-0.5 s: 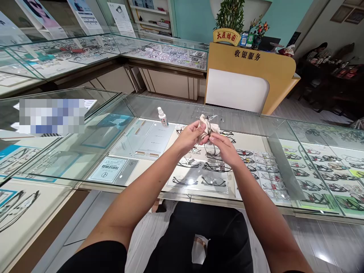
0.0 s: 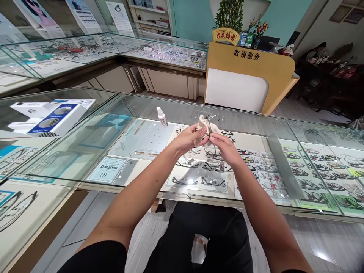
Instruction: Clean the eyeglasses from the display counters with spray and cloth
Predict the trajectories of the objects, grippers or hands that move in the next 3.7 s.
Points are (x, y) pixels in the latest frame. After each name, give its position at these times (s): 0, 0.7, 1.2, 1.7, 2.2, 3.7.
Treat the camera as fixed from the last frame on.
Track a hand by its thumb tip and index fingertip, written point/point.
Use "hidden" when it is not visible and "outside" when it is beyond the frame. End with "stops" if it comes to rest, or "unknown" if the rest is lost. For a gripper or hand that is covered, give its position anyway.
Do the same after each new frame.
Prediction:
cream cleaning cloth: (207, 127) (208, 128) (205, 130) (205, 129) (207, 127) (201, 132)
round thin-rimmed eyeglasses: (208, 134) (206, 136) (205, 136) (206, 135) (209, 134) (228, 124)
left hand: (209, 126)/(207, 134) (209, 128)/(205, 134) (206, 122)/(205, 133) (209, 127)/(205, 130) (209, 134)/(206, 127) (198, 116)/(201, 125)
right hand: (208, 137)/(203, 145) (207, 138)/(201, 147) (208, 138)/(202, 146) (208, 139)/(204, 146) (213, 135)/(207, 141) (230, 132)/(219, 132)

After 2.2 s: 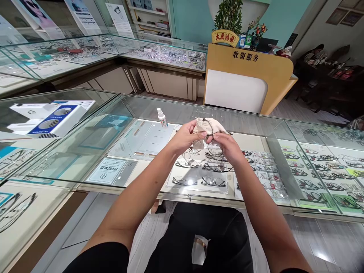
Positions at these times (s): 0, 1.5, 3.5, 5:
cream cleaning cloth: (207, 128) (201, 133) (212, 148) (212, 149)
round thin-rimmed eyeglasses: (209, 135) (227, 125) (216, 130) (214, 131)
left hand: (209, 135)/(206, 128) (198, 117)/(201, 126) (217, 138)/(219, 138) (217, 137)/(218, 135)
right hand: (213, 136)/(207, 142) (229, 132)/(219, 133) (218, 131)/(215, 132) (216, 132)/(213, 133)

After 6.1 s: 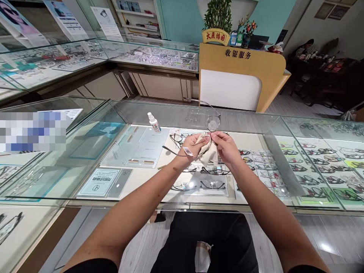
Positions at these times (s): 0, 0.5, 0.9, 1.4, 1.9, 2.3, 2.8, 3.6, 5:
cream cleaning cloth: (207, 150) (208, 153) (201, 139) (194, 151) (197, 163) (202, 153) (200, 150) (190, 133) (186, 132)
round thin-rimmed eyeglasses: (210, 133) (210, 133) (227, 124) (218, 135) (207, 144) (208, 134) (207, 130) (189, 115) (184, 114)
left hand: (213, 140)/(212, 138) (213, 143)/(212, 139) (200, 127)/(200, 134) (196, 132)/(198, 141) (198, 143)/(199, 154) (202, 142)/(201, 151) (198, 133)/(199, 142) (184, 119)/(187, 125) (178, 116)/(184, 121)
right hand: (211, 134)/(210, 136) (210, 135)/(210, 138) (227, 126)/(224, 129) (226, 134)/(220, 131) (217, 142)/(209, 142) (222, 136)/(215, 136) (218, 136)/(215, 142) (217, 158)/(217, 162) (220, 153)/(219, 156)

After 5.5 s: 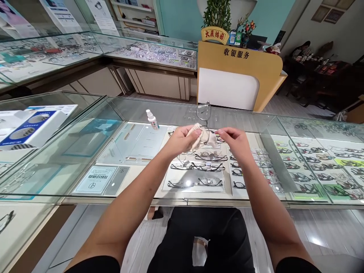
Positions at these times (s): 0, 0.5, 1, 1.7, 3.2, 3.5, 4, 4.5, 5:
cream cleaning cloth: (202, 137) (209, 146) (209, 147) (208, 146) (206, 153) (208, 150) stops
round thin-rimmed eyeglasses: (204, 124) (213, 132) (214, 132) (216, 130) (211, 133) stops
left hand: (202, 131)/(201, 137) (212, 143)/(211, 143) (213, 142)/(214, 135) (215, 146)/(213, 145) (212, 139)/(212, 142) (210, 138)/(209, 143) (207, 133)/(208, 142) (213, 143)/(209, 141) (208, 135)/(208, 143)
right hand: (217, 132)/(215, 136) (216, 132)/(215, 134) (216, 132)/(215, 135) (218, 131)/(218, 135) (211, 136)/(210, 139) (215, 133)/(214, 137) stops

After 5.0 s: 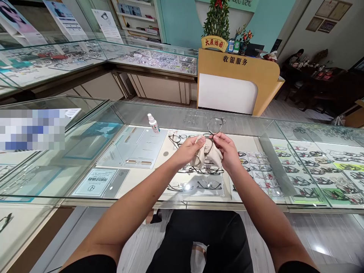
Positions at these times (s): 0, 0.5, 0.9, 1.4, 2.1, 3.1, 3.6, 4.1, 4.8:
cream cleaning cloth: (207, 153) (204, 153) (208, 151) (206, 152) (199, 157) (197, 139) (203, 140) (203, 141) (198, 143)
round thin-rimmed eyeglasses: (212, 136) (211, 136) (214, 134) (210, 134) (210, 135) (207, 139) (209, 141) (205, 144) (206, 141)
left hand: (207, 138)/(207, 146) (207, 138)/(205, 146) (208, 140)/(209, 143) (205, 137)/(205, 144) (204, 134)/(202, 147) (196, 128)/(199, 128) (200, 131)/(207, 129) (202, 136)/(205, 131) (200, 135)/(201, 129)
right hand: (213, 137)/(213, 140) (210, 139)/(211, 140) (213, 137)/(215, 137) (211, 138)/(211, 137) (212, 141)/(205, 138) (215, 137)/(215, 138) (212, 139)/(213, 142) (205, 143)/(208, 146) (207, 141)/(210, 143)

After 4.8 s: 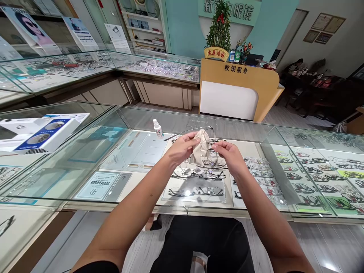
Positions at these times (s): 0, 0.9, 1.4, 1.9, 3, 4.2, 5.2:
cream cleaning cloth: (201, 148) (204, 145) (204, 148) (202, 149) (123, 134) (134, 140) (134, 140)
round thin-rimmed eyeglasses: (209, 146) (203, 153) (204, 153) (206, 151) (229, 132) (227, 129) (214, 137)
left hand: (203, 140)/(204, 134) (206, 145)/(208, 142) (206, 148)/(205, 144) (203, 136)/(200, 143) (150, 121)/(132, 114) (213, 150)/(213, 131) (201, 140)/(195, 120)
right hand: (211, 146)/(213, 148) (204, 154)/(203, 153) (203, 156)/(204, 153) (207, 150)/(215, 157) (232, 133)/(230, 136) (228, 134)/(228, 134) (216, 141)/(217, 141)

